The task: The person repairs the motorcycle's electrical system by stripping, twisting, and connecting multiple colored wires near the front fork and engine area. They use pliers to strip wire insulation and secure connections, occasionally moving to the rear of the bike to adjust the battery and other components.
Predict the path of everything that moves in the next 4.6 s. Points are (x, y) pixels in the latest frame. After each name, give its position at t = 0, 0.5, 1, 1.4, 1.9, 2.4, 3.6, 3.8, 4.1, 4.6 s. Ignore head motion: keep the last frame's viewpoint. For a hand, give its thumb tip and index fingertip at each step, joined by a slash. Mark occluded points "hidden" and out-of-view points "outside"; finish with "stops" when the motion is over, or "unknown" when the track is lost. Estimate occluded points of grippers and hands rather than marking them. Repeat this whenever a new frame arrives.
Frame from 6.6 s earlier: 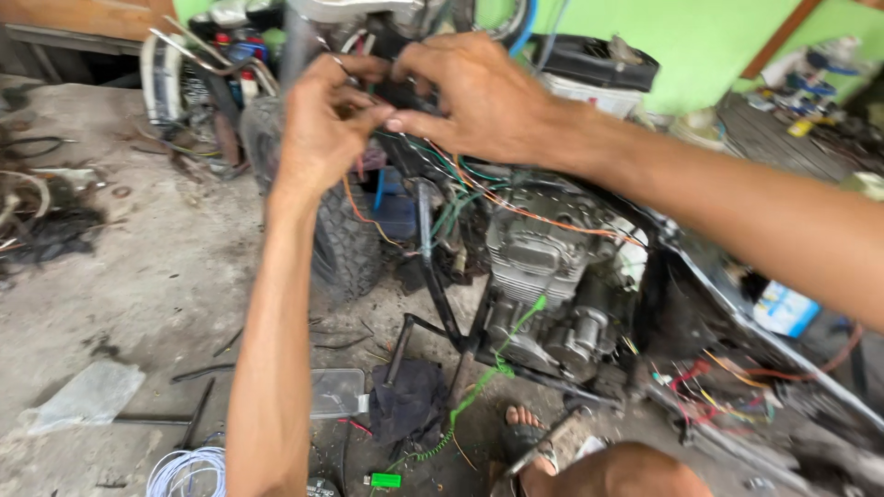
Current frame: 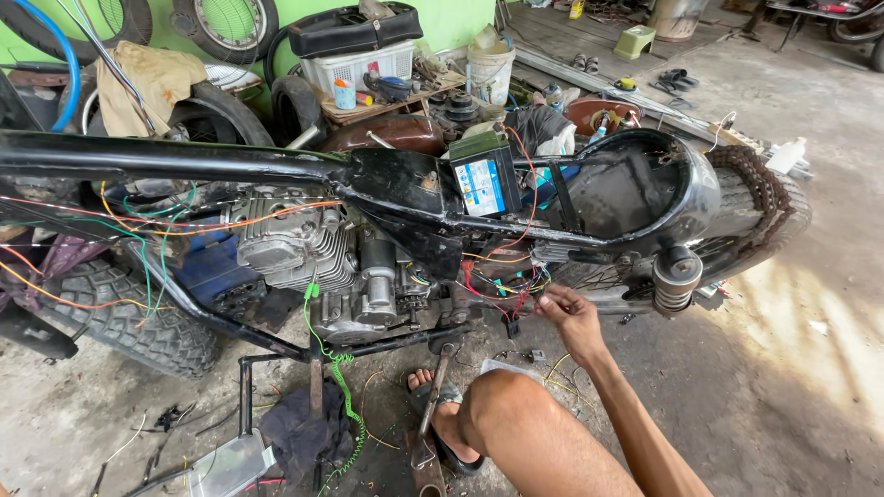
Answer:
bundle of multicolored wires: (138, 224) (149, 225) (129, 222) (141, 216) (105, 213) (102, 208) (90, 210) (97, 211) (117, 209) (99, 215)
right hand: (544, 299)/(546, 286) (541, 286)/(556, 279) (539, 291)/(551, 287) (537, 278)/(544, 276) (288, 312)/(280, 291) (118, 288)/(110, 279) (182, 195)/(167, 178) (182, 200)/(159, 175) (169, 183)/(173, 173) (246, 223)/(228, 185)

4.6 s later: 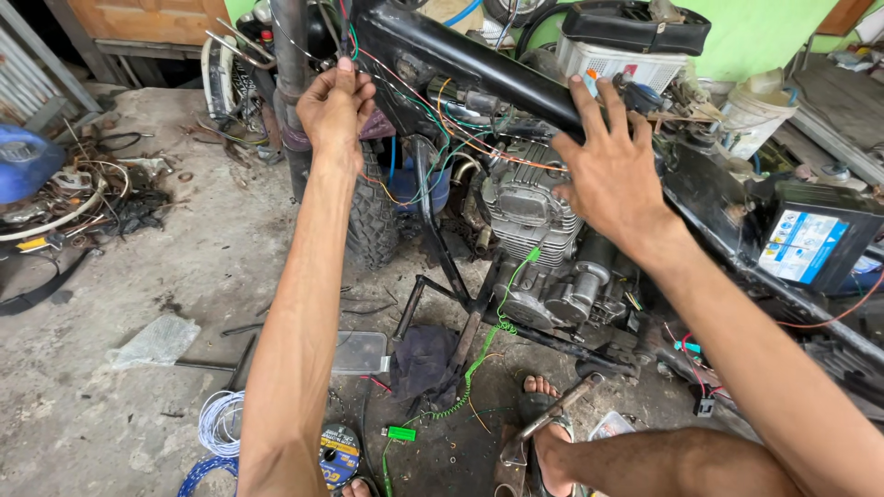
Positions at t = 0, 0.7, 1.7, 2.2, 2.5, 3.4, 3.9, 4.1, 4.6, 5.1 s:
bundle of multicolored wires: (449, 128) (445, 127) (454, 118) (449, 119) (444, 120) (452, 120) (461, 119) (464, 120) (470, 120) (456, 121)
left hand: (346, 57)/(355, 68) (346, 61)/(354, 73) (481, 115)/(397, 78) (402, 72)/(379, 78) (363, 80)/(368, 94) (455, 109)/(449, 115) (482, 114)/(469, 110) (475, 130)/(472, 112) (487, 118)/(483, 117) (384, 87)/(401, 94)
right hand: (557, 191)/(567, 149) (542, 161)/(558, 160) (536, 129)/(556, 135) (527, 136)/(555, 142) (521, 150)/(553, 152) (533, 141)/(559, 154) (526, 142)/(557, 146) (526, 143)/(557, 146) (529, 139)/(557, 144) (534, 140)/(541, 136)

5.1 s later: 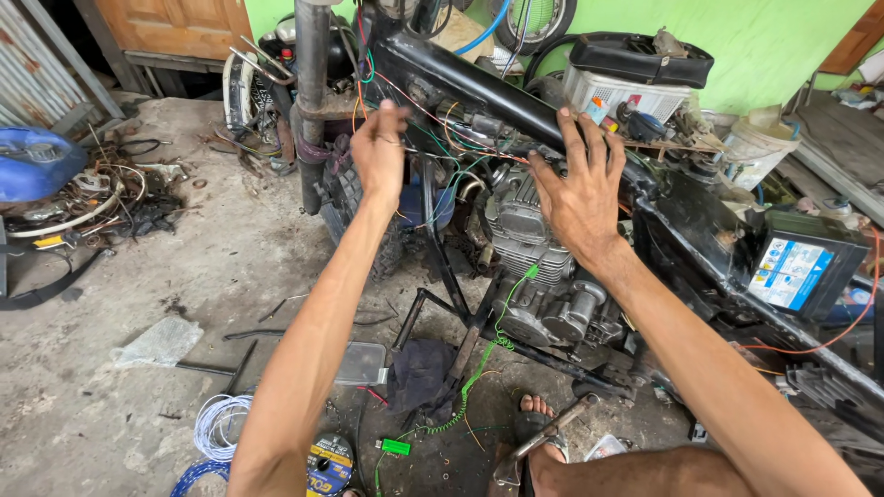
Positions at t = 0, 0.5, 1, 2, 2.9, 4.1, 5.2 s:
bundle of multicolored wires: (459, 141) (453, 140) (459, 142) (437, 132) (440, 128) (444, 135) (446, 138)
left hand: (393, 107)/(409, 115) (442, 128)/(442, 142) (453, 120)/(449, 127) (325, 66)/(321, 70) (335, 30)/(328, 36) (384, 159)/(391, 154) (399, 166)/(399, 148)
right hand: (530, 161)/(537, 158) (533, 160)/(540, 165) (545, 175)/(548, 173) (546, 184)/(549, 181) (545, 187)/(554, 187) (553, 187)/(561, 181) (553, 190)/(559, 184)

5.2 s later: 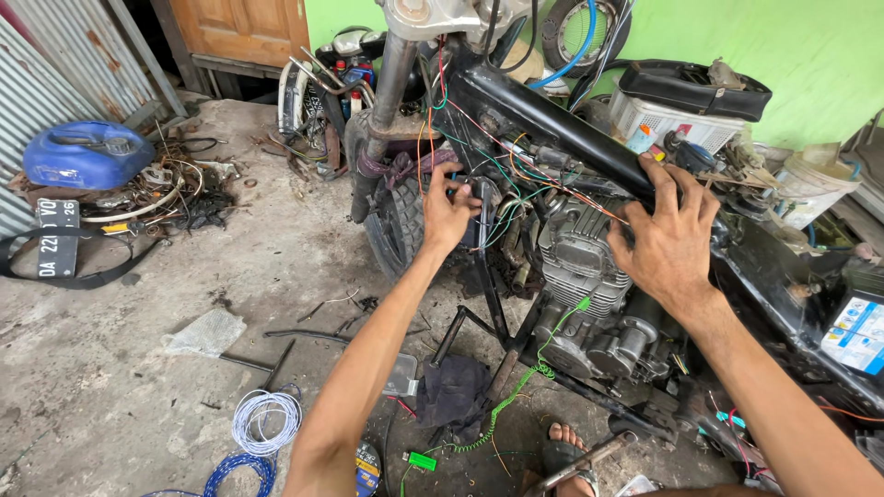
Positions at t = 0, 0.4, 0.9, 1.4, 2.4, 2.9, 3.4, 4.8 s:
bundle of multicolored wires: (514, 163) (513, 162) (513, 160) (516, 156) (526, 147) (522, 145) (507, 141) (502, 161)
left hand: (462, 185)/(463, 169) (482, 186)/(488, 148) (502, 169)/(498, 158) (433, 145)/(428, 143) (401, 40)/(392, 41) (399, 53)/(392, 58) (385, 67)/(382, 72) (491, 121)/(491, 106)
right hand: (621, 223)/(629, 217) (621, 223)/(629, 216) (619, 222)/(628, 216) (619, 217)/(630, 214) (624, 211)/(632, 211) (598, 205)/(601, 199) (503, 171)/(504, 149) (511, 173)/(507, 164)

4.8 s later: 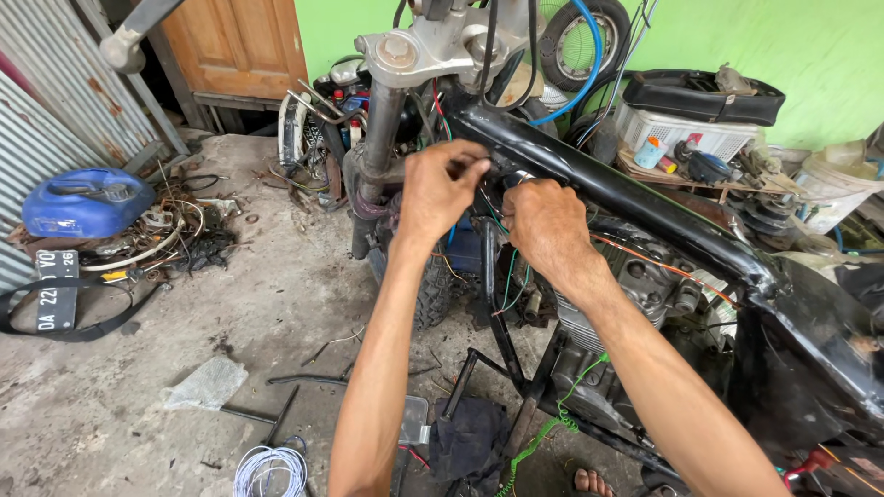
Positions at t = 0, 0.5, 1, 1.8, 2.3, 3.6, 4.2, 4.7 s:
bundle of multicolored wires: (503, 210) (496, 213) (494, 213) (478, 191) (473, 183) (471, 184) (472, 186) (498, 207)
left hand: (489, 169)/(487, 153) (439, 146)/(438, 134) (463, 152)/(462, 142) (408, 127)/(408, 127) (418, 136)/(420, 137) (446, 127)/(436, 127) (454, 136)/(447, 138) (453, 137)/(446, 137)
right hand: (514, 220)/(509, 210) (509, 225)/(507, 218) (508, 226)/(504, 220) (473, 193)/(471, 182) (470, 176)/(466, 171) (472, 179)/(469, 172) (471, 177)/(467, 173) (513, 167)/(511, 162)

